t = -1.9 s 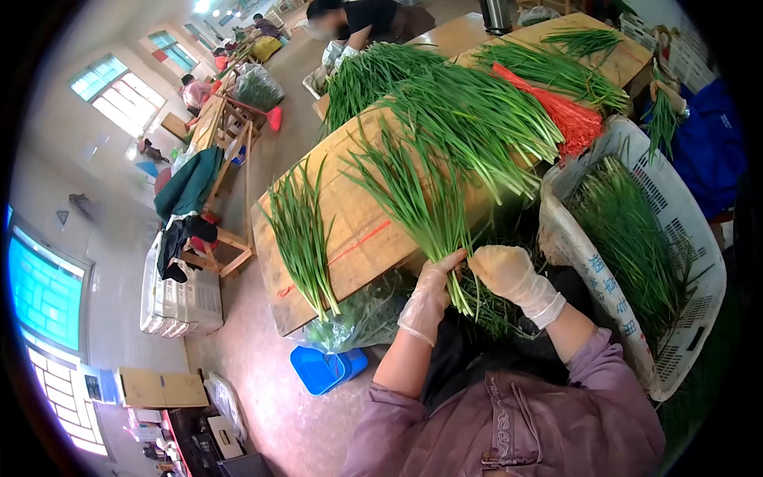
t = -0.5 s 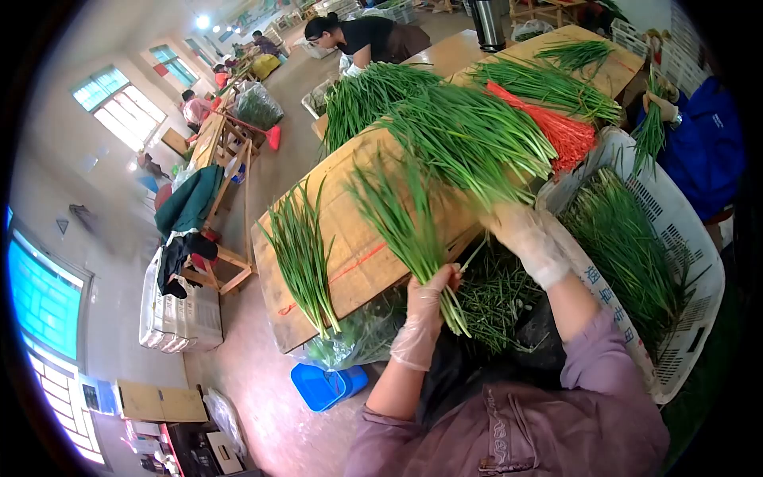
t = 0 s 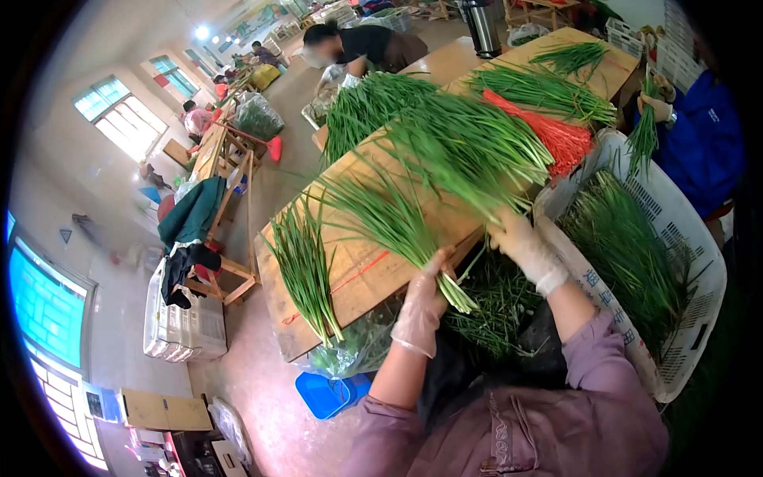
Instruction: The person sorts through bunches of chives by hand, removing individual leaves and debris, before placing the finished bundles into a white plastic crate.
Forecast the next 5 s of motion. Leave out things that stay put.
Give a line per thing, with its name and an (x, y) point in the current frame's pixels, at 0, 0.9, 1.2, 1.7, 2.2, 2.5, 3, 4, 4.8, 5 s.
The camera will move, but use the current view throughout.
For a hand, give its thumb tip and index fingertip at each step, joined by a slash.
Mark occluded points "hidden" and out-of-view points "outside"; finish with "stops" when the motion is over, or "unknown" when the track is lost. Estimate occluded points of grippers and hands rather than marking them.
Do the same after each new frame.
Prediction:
thick bunch of green chives: (399, 234) (343, 240) (363, 247) (383, 231) (420, 229) (404, 237) (432, 233) (400, 226) (420, 235) (419, 237)
left hand: (445, 255)/(450, 252) (378, 277)/(374, 262) (396, 272)/(392, 261) (419, 259)/(419, 254) (457, 257)/(455, 256) (438, 252)/(440, 252) (465, 267)/(467, 261) (422, 253)/(426, 248) (461, 261)/(456, 258) (456, 258)/(448, 258)
right hand: (489, 229)/(498, 227) (429, 228)/(421, 213) (494, 296)/(483, 295) (489, 191)/(494, 198) (467, 274)/(473, 271) (506, 296)/(508, 292) (470, 290)/(478, 277) (504, 194)/(504, 195) (478, 274)/(491, 277) (498, 306)/(505, 310)

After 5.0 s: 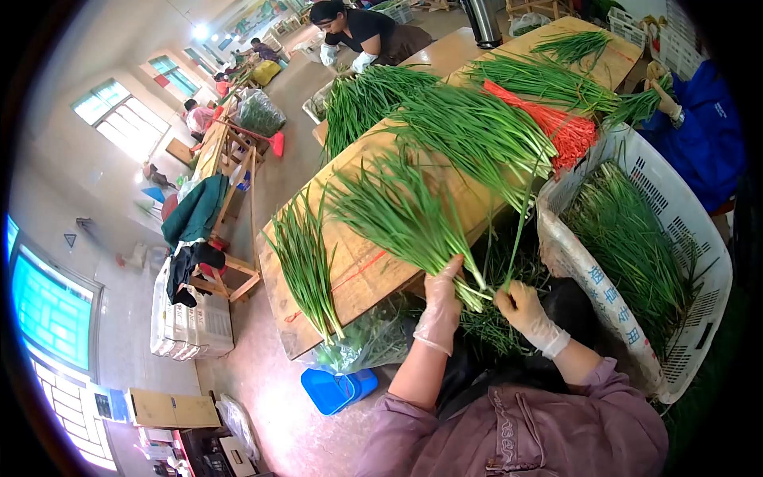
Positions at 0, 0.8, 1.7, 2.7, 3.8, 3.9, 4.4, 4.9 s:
thick bunch of green chives: (417, 229) (427, 229) (405, 227) (388, 229) (409, 230) (403, 229) stops
left hand: (456, 251)/(448, 250) (469, 261)/(467, 257) (439, 254)/(443, 248) (425, 254)/(430, 256) (451, 258)/(451, 258) (445, 257)/(443, 258) stops
right hand: (499, 300)/(507, 304) (479, 297)/(496, 289) (478, 227)/(474, 231) (521, 189)/(527, 191) (474, 262)/(478, 264) (481, 262)/(485, 266) (473, 266)/(474, 269) (480, 243)/(479, 235)

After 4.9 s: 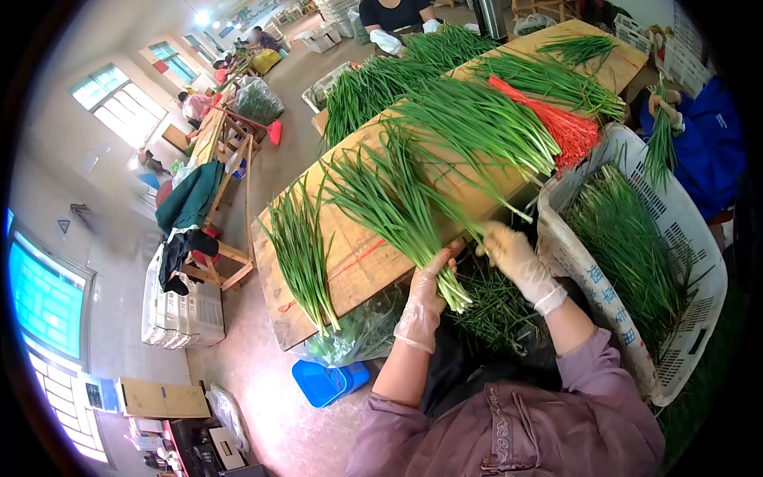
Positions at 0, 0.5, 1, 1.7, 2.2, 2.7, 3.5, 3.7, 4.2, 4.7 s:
thick bunch of green chives: (402, 219) (399, 218) (403, 225) (409, 220) (390, 214) (410, 208) (410, 212) (383, 213) (419, 216) (430, 223)
left hand: (444, 249)/(443, 247) (443, 245)/(445, 240) (444, 247)/(441, 245) (456, 252)/(457, 247) (421, 221)/(425, 221) (444, 240)/(447, 235) (443, 232)/(441, 236) (422, 225)/(420, 227) (472, 255)/(471, 251) (474, 273)/(475, 263)
right hand: (483, 237)/(482, 229) (477, 242)/(474, 246) (471, 263)/(480, 264) (474, 235)/(480, 239) (512, 295)/(518, 295) (518, 196)/(520, 206) (487, 266)/(498, 269) (503, 313)/(511, 312) (490, 274)/(496, 278) (507, 288)/(513, 259)

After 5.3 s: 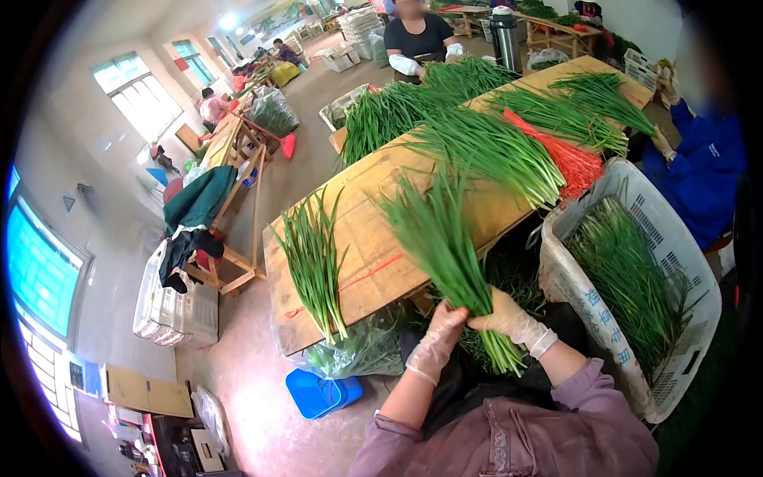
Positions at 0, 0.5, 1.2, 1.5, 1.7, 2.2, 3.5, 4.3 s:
thick bunch of green chives: (451, 256) (416, 88) (376, 140) (379, 133) (393, 139) (445, 210) (441, 246) (440, 257)
left hand: (463, 302)/(469, 279) (463, 139)/(450, 117) (424, 152)/(426, 151) (434, 160)/(437, 155) (433, 161)/(437, 160) (427, 208)/(416, 213) (470, 300)/(479, 298) (474, 328)/(478, 311)
right hand: (466, 326)/(467, 292) (441, 179)/(435, 130) (442, 240)/(436, 210) (436, 227)/(434, 209) (438, 237)/(437, 226) (461, 262)/(453, 264) (454, 318)/(451, 324) (476, 308)/(483, 301)

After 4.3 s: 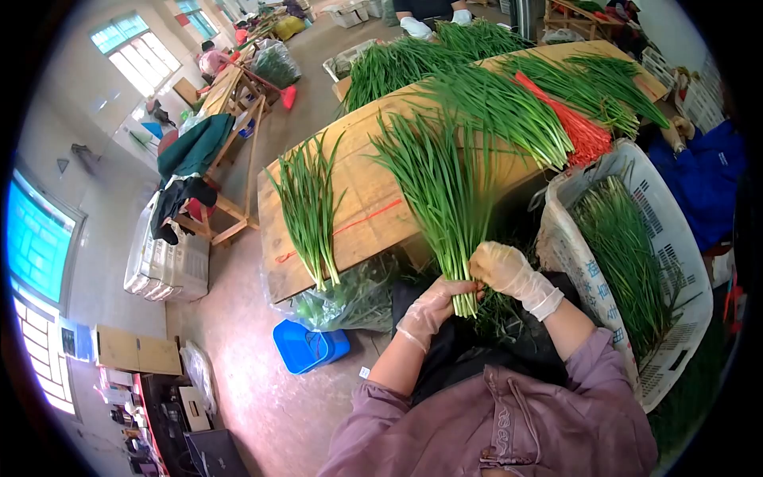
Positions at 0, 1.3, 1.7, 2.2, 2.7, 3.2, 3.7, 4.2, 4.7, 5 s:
thick bunch of green chives: (444, 205) (294, 193) (293, 216) (298, 207) (315, 203) stops
left hand: (475, 283)/(480, 266) (304, 235)/(303, 222) (304, 259)/(294, 254) (326, 239)/(296, 214) (324, 237)/(295, 214) (335, 236)/(301, 202) (361, 215)/(339, 184) (477, 212)/(467, 195) (514, 188)/(519, 157) (479, 295)/(484, 292)
right hand: (477, 263)/(484, 256) (267, 173)/(263, 177) (274, 207)/(272, 209) (296, 174)/(304, 159) (329, 263)/(338, 261) (483, 295)/(475, 272) (538, 156)/(543, 143) (517, 227)/(521, 221) (556, 236)/(556, 234) (556, 167)/(558, 158)

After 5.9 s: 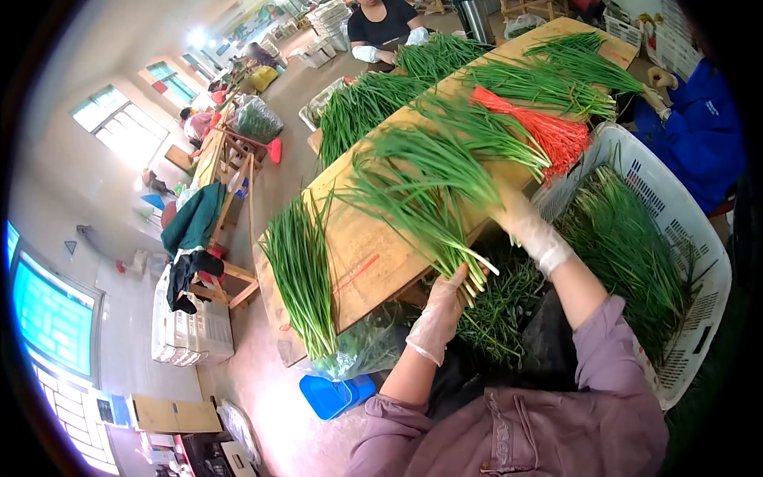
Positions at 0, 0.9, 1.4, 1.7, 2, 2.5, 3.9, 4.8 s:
loose handful of green chives: (427, 224) (436, 226) (436, 226) (436, 226) (436, 226) (440, 234) stops
broad handful of green chives: (447, 165) (473, 172) stops
thin bunch of chive stalks: hidden (414, 267) (407, 274) (376, 271) (416, 248) (402, 258) (414, 267) (392, 252)
left hand: (463, 263)/(474, 259) (436, 280)/(456, 274) (436, 290)/(455, 285) (403, 276)/(409, 275) (436, 264)/(443, 265) (420, 272)/(429, 274) (440, 276)/(452, 278) (419, 266)/(422, 263)
right hand: (488, 195)/(495, 160) (460, 306)/(474, 299) (457, 305)/(468, 308) (501, 330)/(511, 324) (480, 278)/(499, 275) (479, 298)/(495, 298) (461, 287)/(477, 277) (497, 345)/(511, 344)

